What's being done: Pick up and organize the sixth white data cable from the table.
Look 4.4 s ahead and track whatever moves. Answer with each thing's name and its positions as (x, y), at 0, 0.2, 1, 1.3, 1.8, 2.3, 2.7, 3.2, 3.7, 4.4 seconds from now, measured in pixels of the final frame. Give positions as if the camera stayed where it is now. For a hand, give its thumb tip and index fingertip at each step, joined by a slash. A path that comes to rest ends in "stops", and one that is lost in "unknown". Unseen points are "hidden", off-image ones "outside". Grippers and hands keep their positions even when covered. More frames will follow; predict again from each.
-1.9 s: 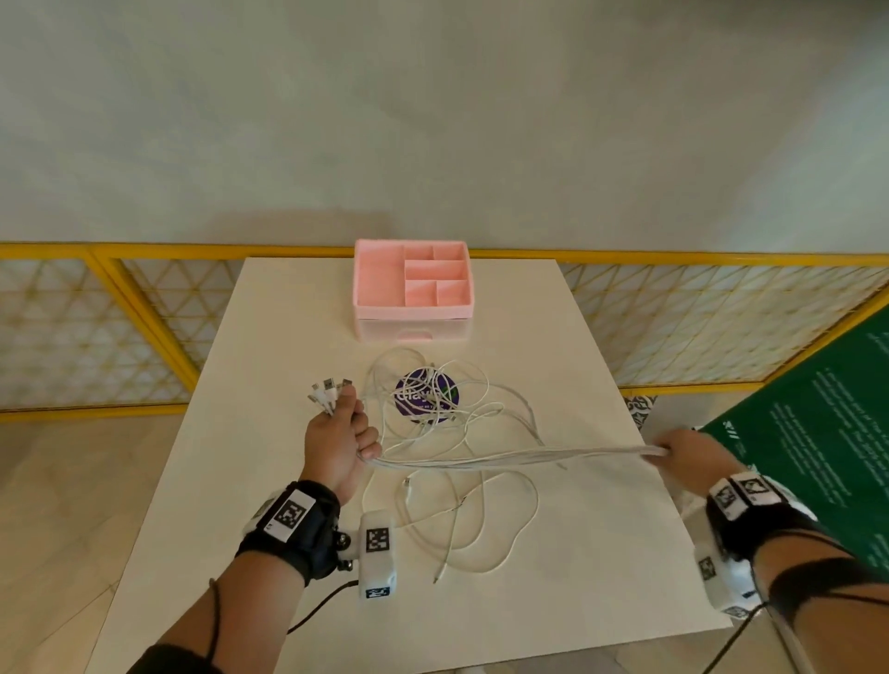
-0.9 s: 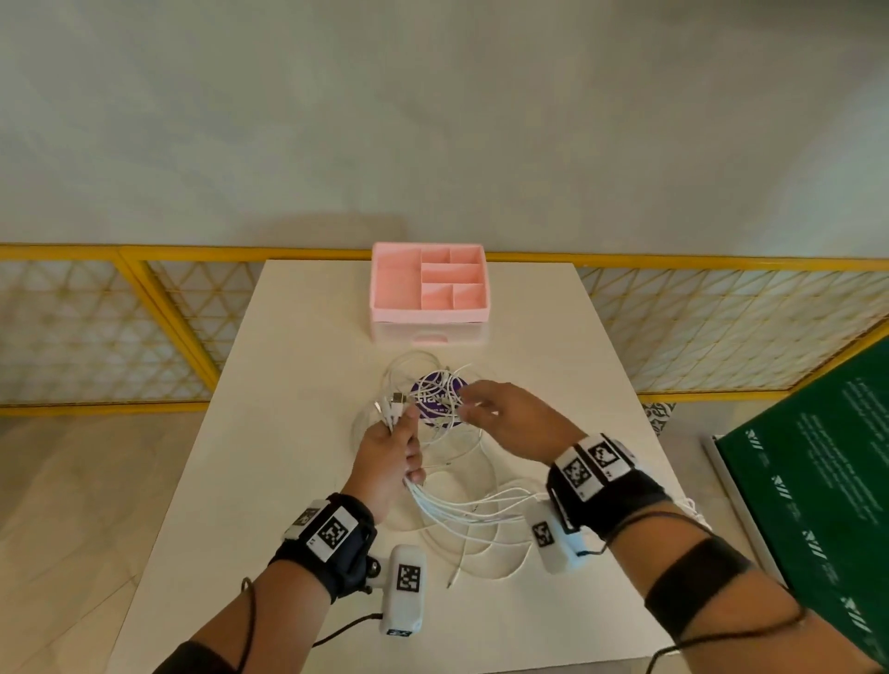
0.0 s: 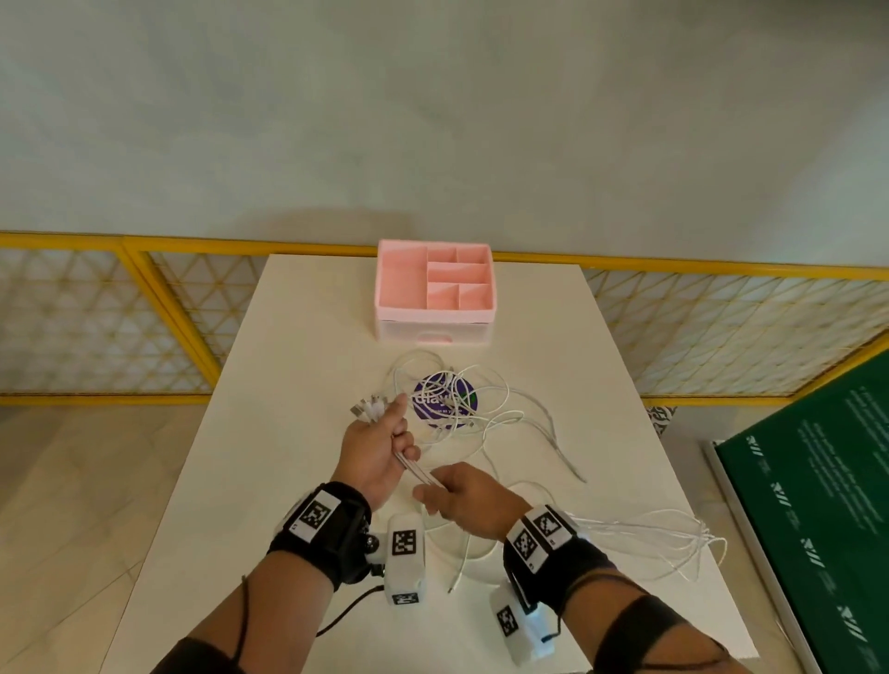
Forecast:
bundle of white data cables: (421, 474) (421, 481) (407, 473) (442, 501) (450, 545) (415, 536) (426, 524) (440, 514) (442, 482) (451, 492)
white data cable: (479, 556) (479, 556) (479, 556) (479, 556) (479, 556) (430, 491) (428, 456) (411, 456) (483, 473) hidden
left hand: (406, 393)/(400, 407) (365, 390)/(385, 421) (399, 440)/(412, 451) (365, 436)/(373, 447) (373, 467)/(379, 483) (375, 458)/(380, 476) (392, 439)/(397, 455) (391, 428)/(409, 440) (342, 387)/(363, 412) (399, 387)/(399, 407)
right hand: (412, 490)/(433, 513) (423, 498)/(448, 515) (403, 484)/(399, 480) (475, 513)/(502, 522) (470, 474)/(492, 470) (429, 507)/(439, 490) (428, 399)/(430, 404) (412, 457)/(397, 442) (517, 456)/(508, 456) (457, 361)/(451, 365)

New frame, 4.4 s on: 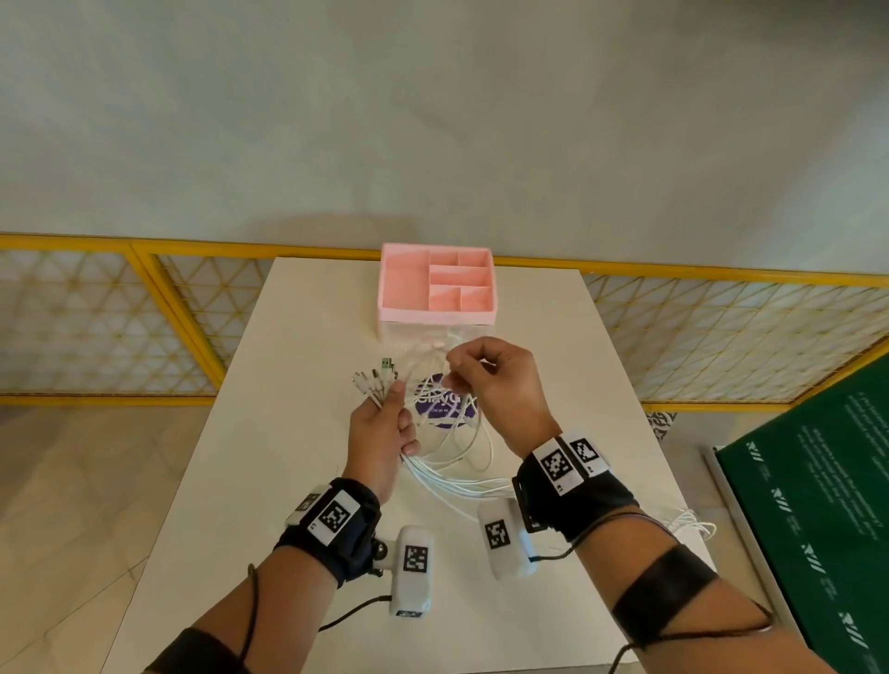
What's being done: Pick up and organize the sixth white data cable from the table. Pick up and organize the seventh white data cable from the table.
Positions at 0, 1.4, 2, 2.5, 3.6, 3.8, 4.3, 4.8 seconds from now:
bundle of white data cables: (451, 485) (441, 499) (459, 499) (464, 509) (445, 474) (431, 457) (461, 498) (452, 507)
white data cable: (456, 396) (468, 422) (458, 420) (438, 451) (432, 424) (440, 443) (489, 448) (517, 427)
left hand: (401, 383)/(401, 402) (430, 407)/(437, 410) (441, 402)/(444, 408) (444, 415)/(442, 424) (431, 377)/(437, 380) (433, 385)/(437, 386) (463, 416)/(465, 406) (451, 419)/(455, 423)
right hand: (458, 357)/(452, 361) (453, 383)/(457, 362) (464, 426)/(462, 413) (446, 474)/(445, 461) (446, 444)/(438, 440) (459, 505)/(449, 502) (463, 381)/(458, 402) (494, 352)/(479, 334)

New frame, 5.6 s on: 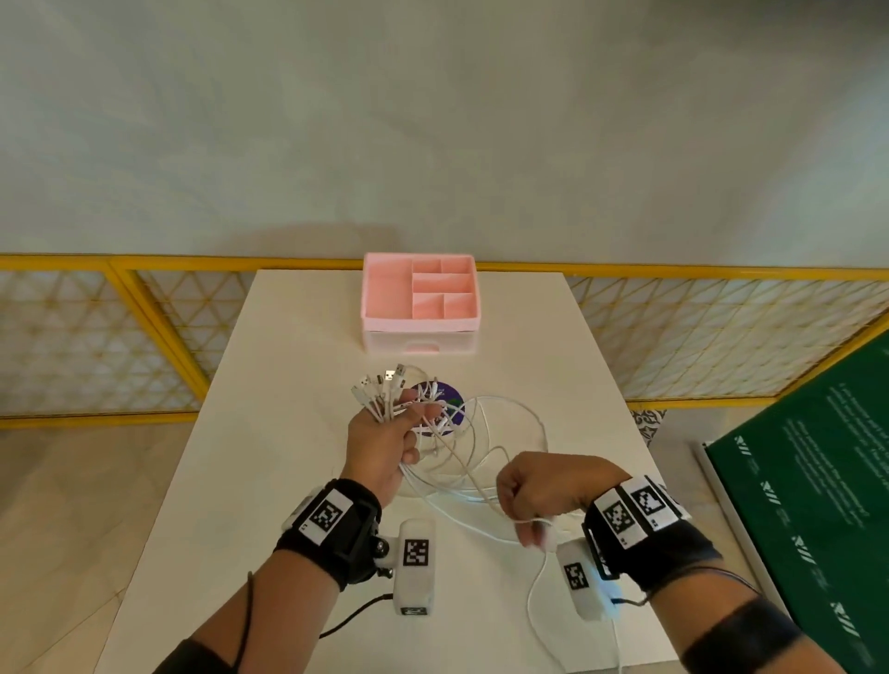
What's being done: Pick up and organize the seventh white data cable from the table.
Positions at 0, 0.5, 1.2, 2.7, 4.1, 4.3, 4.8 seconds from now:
bundle of white data cables: (447, 491) (441, 498) (455, 511) (456, 504) (461, 522) (461, 523) (439, 511)
white data cable: (514, 521) (487, 474) (497, 495) (466, 469) (473, 465) (473, 460) (453, 486)
left hand: (421, 409)/(416, 400) (419, 407)/(423, 412) (451, 417)/(458, 410) (442, 407)/(433, 405) (455, 428)/(455, 430) (456, 431)/(461, 433) (467, 429)/(469, 437)
right hand: (522, 514)/(511, 515) (445, 433)/(448, 444) (460, 443)/(460, 454) (475, 470)/(461, 472) (498, 474)/(467, 469) (469, 457)/(476, 484) (448, 502)/(442, 518)

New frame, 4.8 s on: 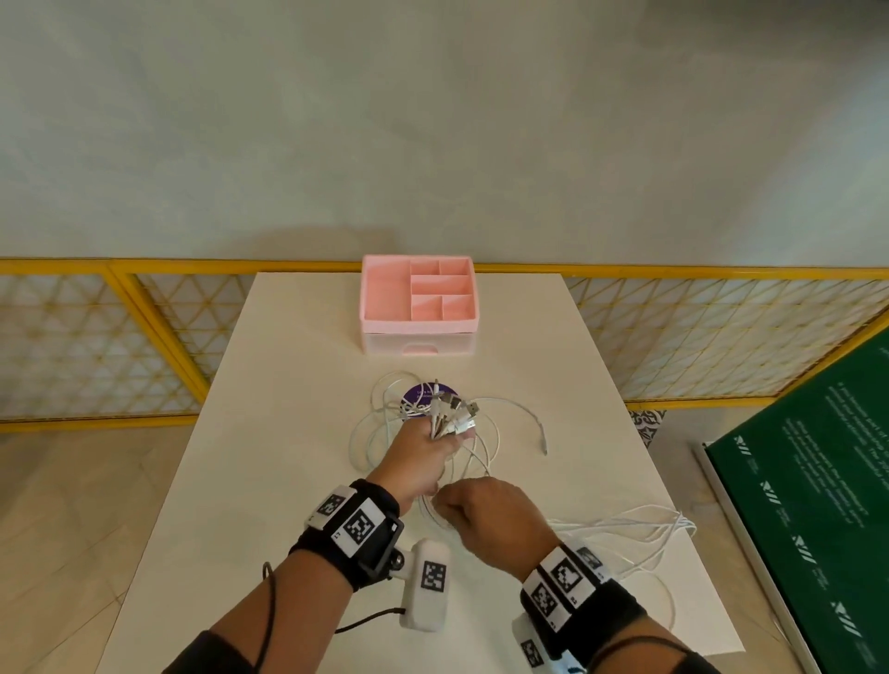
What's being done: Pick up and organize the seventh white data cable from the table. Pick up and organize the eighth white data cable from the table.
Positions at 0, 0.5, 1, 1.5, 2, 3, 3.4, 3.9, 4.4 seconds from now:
bundle of white data cables: (438, 511) (465, 537) (467, 496) (476, 510) (460, 553) (455, 553) (475, 566) (500, 520) (499, 515)
white data cable: (451, 486) (499, 391) (535, 381) (469, 416) (463, 503) (468, 517) (537, 434) (666, 438) (568, 526)
left hand: (465, 430)/(468, 438) (444, 447)/(449, 451) (428, 398)/(443, 396) (454, 419)/(460, 422) (460, 462)/(470, 473) (484, 485)/(483, 477) (478, 503)/(475, 496) (393, 431)/(403, 452) (413, 400)/(417, 429)
right hand: (447, 503)/(441, 519) (535, 377)/(523, 374) (528, 352)/(521, 362) (495, 416)/(484, 438) (475, 526)/(482, 546) (471, 525)/(468, 534) (565, 343)/(544, 344) (841, 362)/(826, 354) (557, 429)/(580, 391)

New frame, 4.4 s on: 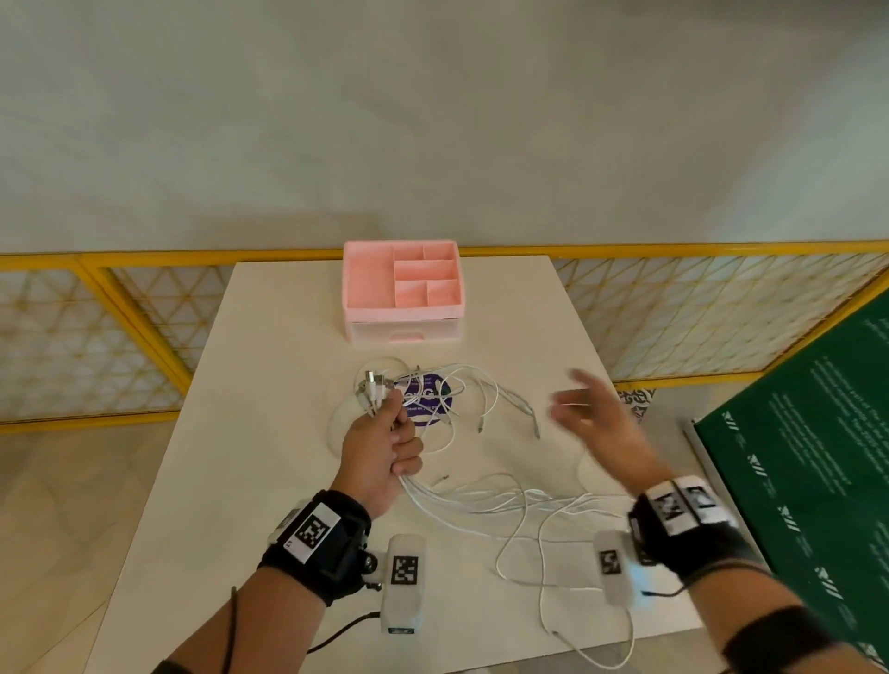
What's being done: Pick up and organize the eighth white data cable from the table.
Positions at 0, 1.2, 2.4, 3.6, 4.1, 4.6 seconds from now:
bundle of white data cables: (486, 503) (476, 446) (449, 481) (418, 500) (388, 476) (415, 504)
left hand: (396, 390)/(400, 420) (299, 338)/(313, 362) (285, 364)/(302, 388) (337, 408)/(353, 430) (320, 413)/(372, 429) (333, 420)/(323, 438)
right hand: (543, 414)/(567, 375) (679, 493)/(680, 502) (599, 536)/(619, 461) (437, 522)/(465, 537) (379, 488)/(401, 509) (439, 524)/(469, 522)

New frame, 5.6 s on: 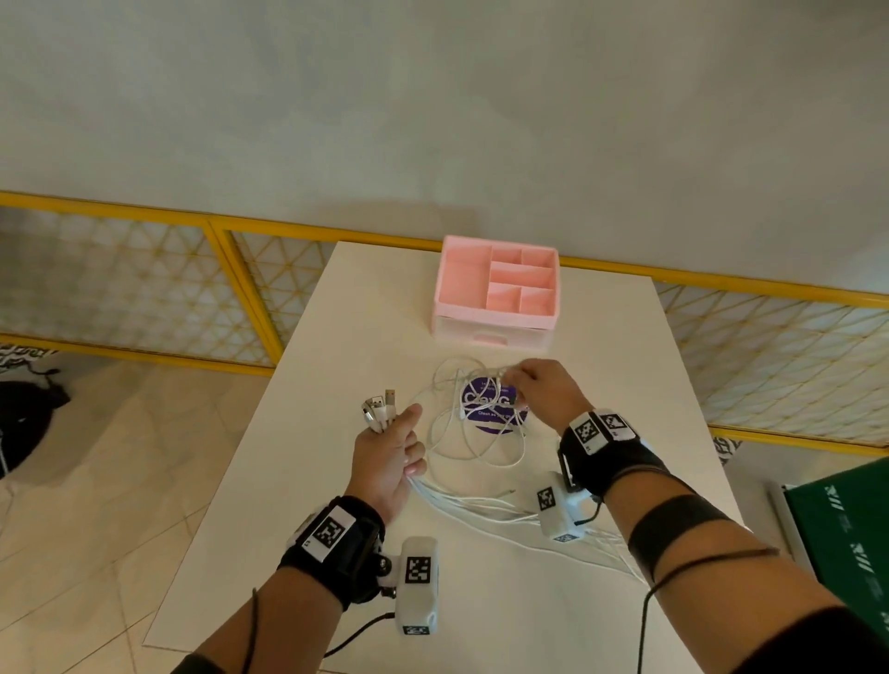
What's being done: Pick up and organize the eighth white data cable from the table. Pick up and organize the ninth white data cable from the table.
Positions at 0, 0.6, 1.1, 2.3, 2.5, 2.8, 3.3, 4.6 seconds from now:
bundle of white data cables: (479, 510) (519, 480) (521, 505) (526, 483) (542, 493) (540, 526) (524, 524) (556, 528)
thick white data cable: (506, 375) (527, 415) (617, 399) (579, 482) (616, 458) (610, 446) (519, 495) (680, 530)
left hand: (419, 410)/(402, 427) (479, 385)/(477, 381) (459, 402)/(465, 408) (418, 372)/(431, 403) (401, 367)/(415, 399) (461, 392)/(457, 407) (484, 402)/(493, 419) (428, 393)/(435, 420)
right hand: (510, 371)/(504, 389) (532, 409)/(544, 420) (631, 311)/(622, 318) (582, 493)/(573, 491) (640, 486)/(627, 480) (612, 422)/(586, 421) (542, 485)/(517, 481) (770, 462)/(787, 451)

